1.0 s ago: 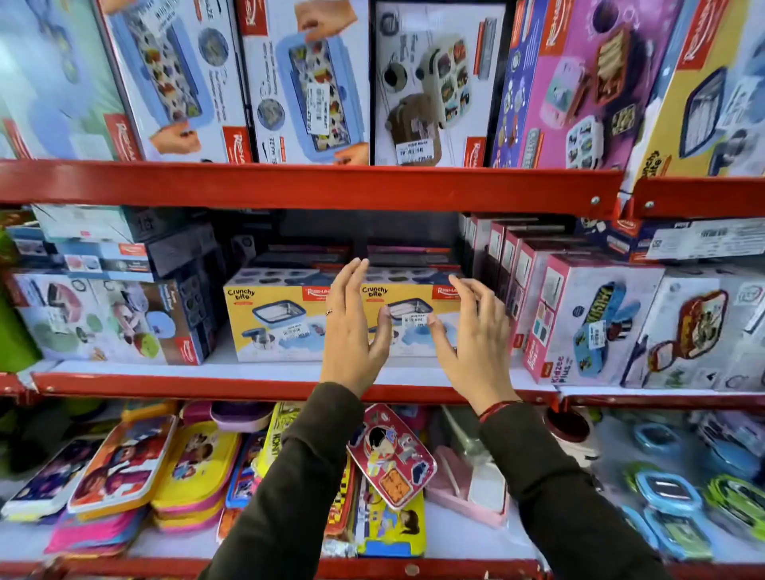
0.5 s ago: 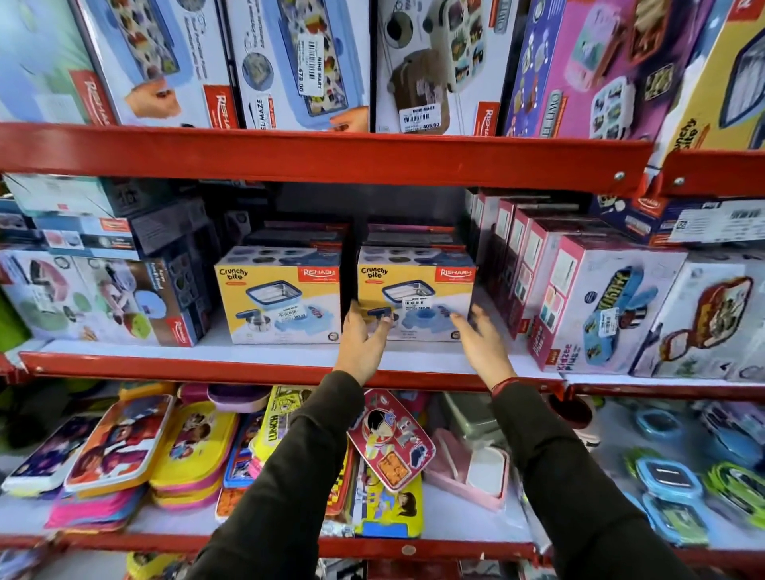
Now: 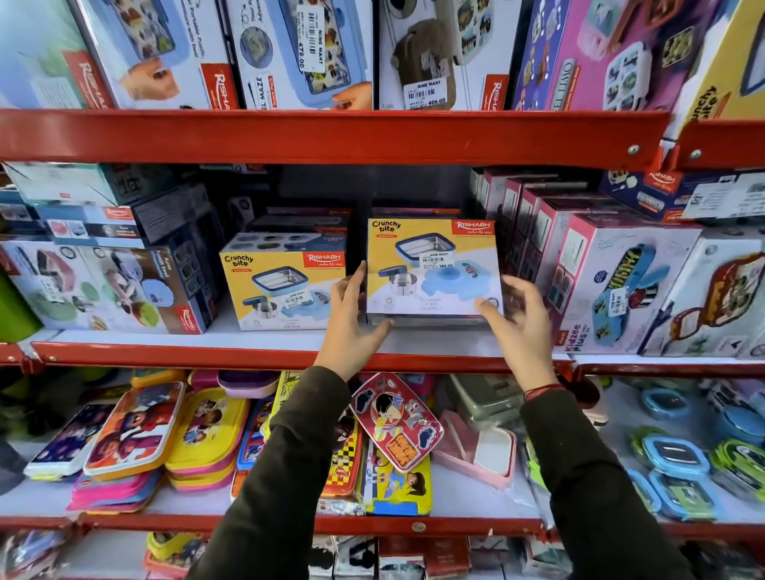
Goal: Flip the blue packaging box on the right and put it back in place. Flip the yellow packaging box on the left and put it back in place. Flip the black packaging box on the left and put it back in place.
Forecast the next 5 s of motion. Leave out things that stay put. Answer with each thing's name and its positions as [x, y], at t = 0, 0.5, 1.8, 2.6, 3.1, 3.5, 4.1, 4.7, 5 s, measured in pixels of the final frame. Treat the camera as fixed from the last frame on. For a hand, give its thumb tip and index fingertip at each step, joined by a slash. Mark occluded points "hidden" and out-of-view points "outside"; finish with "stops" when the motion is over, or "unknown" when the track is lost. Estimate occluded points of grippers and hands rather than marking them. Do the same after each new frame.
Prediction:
Crunchy Bite lunchbox carton: [433, 270] [431, 276] [419, 279] stops
Crunchy Bite lunchbox carton: [285, 282] [285, 282] [285, 282] [275, 280] [261, 282] [266, 275] [281, 279] [262, 290] [258, 299]
left hand: [390, 322]/[364, 266] [388, 308]/[360, 253] [324, 280]/[315, 261] [243, 338]/[215, 283] [214, 307]/[197, 260] [211, 279]/[203, 257] [226, 262]/[229, 253] [179, 275]/[207, 265] [166, 287]/[199, 280]
right hand: [478, 304]/[496, 279] [470, 319]/[499, 269] [410, 296]/[414, 276] [308, 334]/[336, 286] [308, 287]/[329, 277] [312, 301]/[334, 268] [324, 296]/[352, 264] [329, 308]/[326, 277] [330, 326]/[330, 288]

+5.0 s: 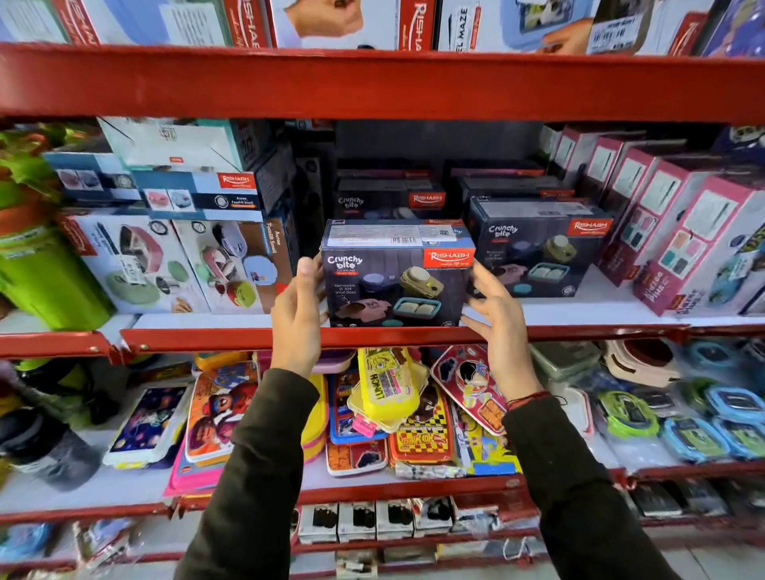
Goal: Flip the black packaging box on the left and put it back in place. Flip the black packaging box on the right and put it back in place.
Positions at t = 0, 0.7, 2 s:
Crunchy Bite lunchbox carton: [539, 248] [539, 248] [569, 271]
left hand: [304, 267]/[333, 257] [411, 280]/[397, 260] [546, 270]/[496, 249]
right hand: [482, 303]/[467, 261] [575, 296]/[560, 265] [657, 288]/[630, 259]

